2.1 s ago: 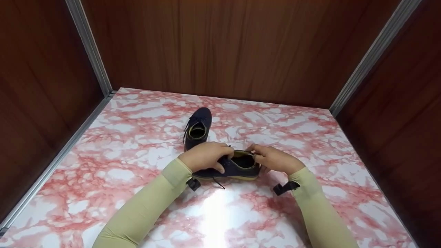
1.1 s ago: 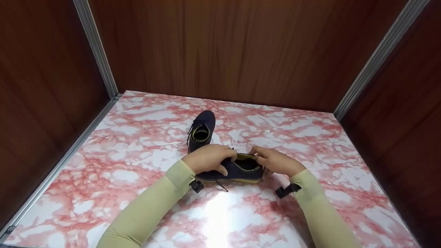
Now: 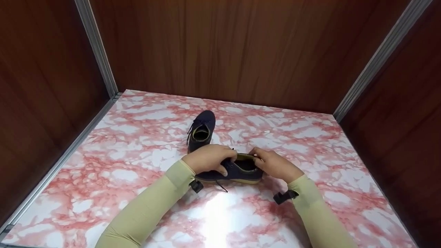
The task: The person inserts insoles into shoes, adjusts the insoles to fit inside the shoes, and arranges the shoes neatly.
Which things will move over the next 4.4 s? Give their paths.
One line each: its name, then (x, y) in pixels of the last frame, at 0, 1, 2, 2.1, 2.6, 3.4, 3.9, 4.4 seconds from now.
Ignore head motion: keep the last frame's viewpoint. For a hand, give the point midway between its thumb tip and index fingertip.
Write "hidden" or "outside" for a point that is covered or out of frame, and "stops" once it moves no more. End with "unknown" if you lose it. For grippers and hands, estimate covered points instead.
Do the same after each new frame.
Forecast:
right hand: (254, 155) (254, 170) (253, 174) (253, 175) (255, 173) (253, 174) (252, 175) (249, 171)

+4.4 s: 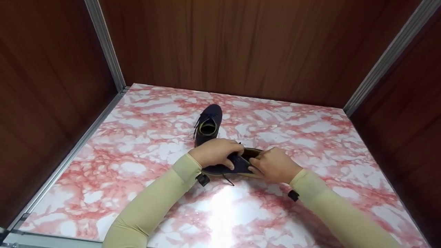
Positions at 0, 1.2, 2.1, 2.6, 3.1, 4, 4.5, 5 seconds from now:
navy lace-up shoe with tan sole: (237, 164) (238, 164) (238, 164) (238, 165) (238, 164) (239, 165) (249, 159) (264, 148)
left hand: (240, 161) (240, 161) (240, 161) (240, 161) (241, 162) (244, 161) (243, 147) (227, 135)
right hand: (256, 165) (262, 169) (257, 168) (254, 168) (256, 169) (264, 171) (279, 171) (276, 164)

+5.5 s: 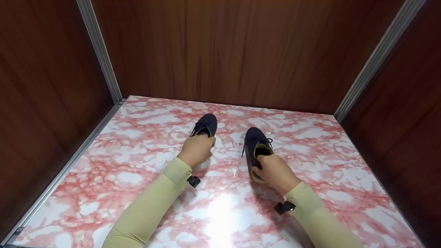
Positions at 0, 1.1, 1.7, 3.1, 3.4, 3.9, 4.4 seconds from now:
navy lace-up shoe with tan sole: (203, 133) (216, 147) (221, 158) (224, 161) stops
left hand: (215, 147) (231, 168) (225, 154) (225, 149) (226, 152) (224, 156) (228, 145)
right hand: (259, 165) (258, 165) (256, 157) (233, 160) (227, 150) (239, 147) (235, 154)

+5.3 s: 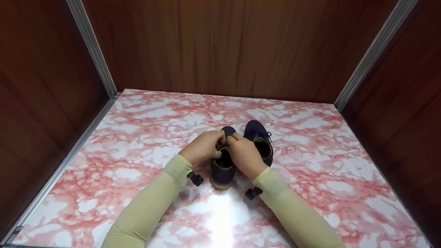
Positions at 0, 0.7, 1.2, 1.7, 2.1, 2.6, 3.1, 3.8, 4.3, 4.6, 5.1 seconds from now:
navy lace-up shoe with tan sole: (259, 143) (259, 143) (259, 143) (257, 147) (257, 147) (249, 150) (239, 157) stops
navy lace-up shoe with tan sole: (223, 156) (225, 158) (225, 154) (225, 153) (219, 150) (212, 146) (210, 142) stops
left hand: (225, 148) (228, 141) (226, 138) (230, 138) (223, 136) (228, 133) (246, 149) (243, 142) (240, 148) (242, 144) (249, 139)
right hand: (229, 143) (233, 143) (236, 140) (260, 133) (272, 139) (262, 143) (251, 148) (246, 143) (243, 144) (250, 146) (245, 144)

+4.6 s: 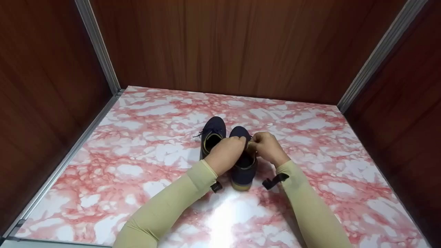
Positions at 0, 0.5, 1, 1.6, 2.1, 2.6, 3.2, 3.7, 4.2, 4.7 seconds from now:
left hand: (244, 143) (252, 138) (245, 138) (248, 145) (252, 144) (250, 141) (249, 139) (248, 138) (225, 127) (217, 133)
right hand: (252, 145) (247, 143) (257, 150) (247, 143) (254, 145) (252, 150) (251, 142) (251, 139) (254, 144) (262, 143)

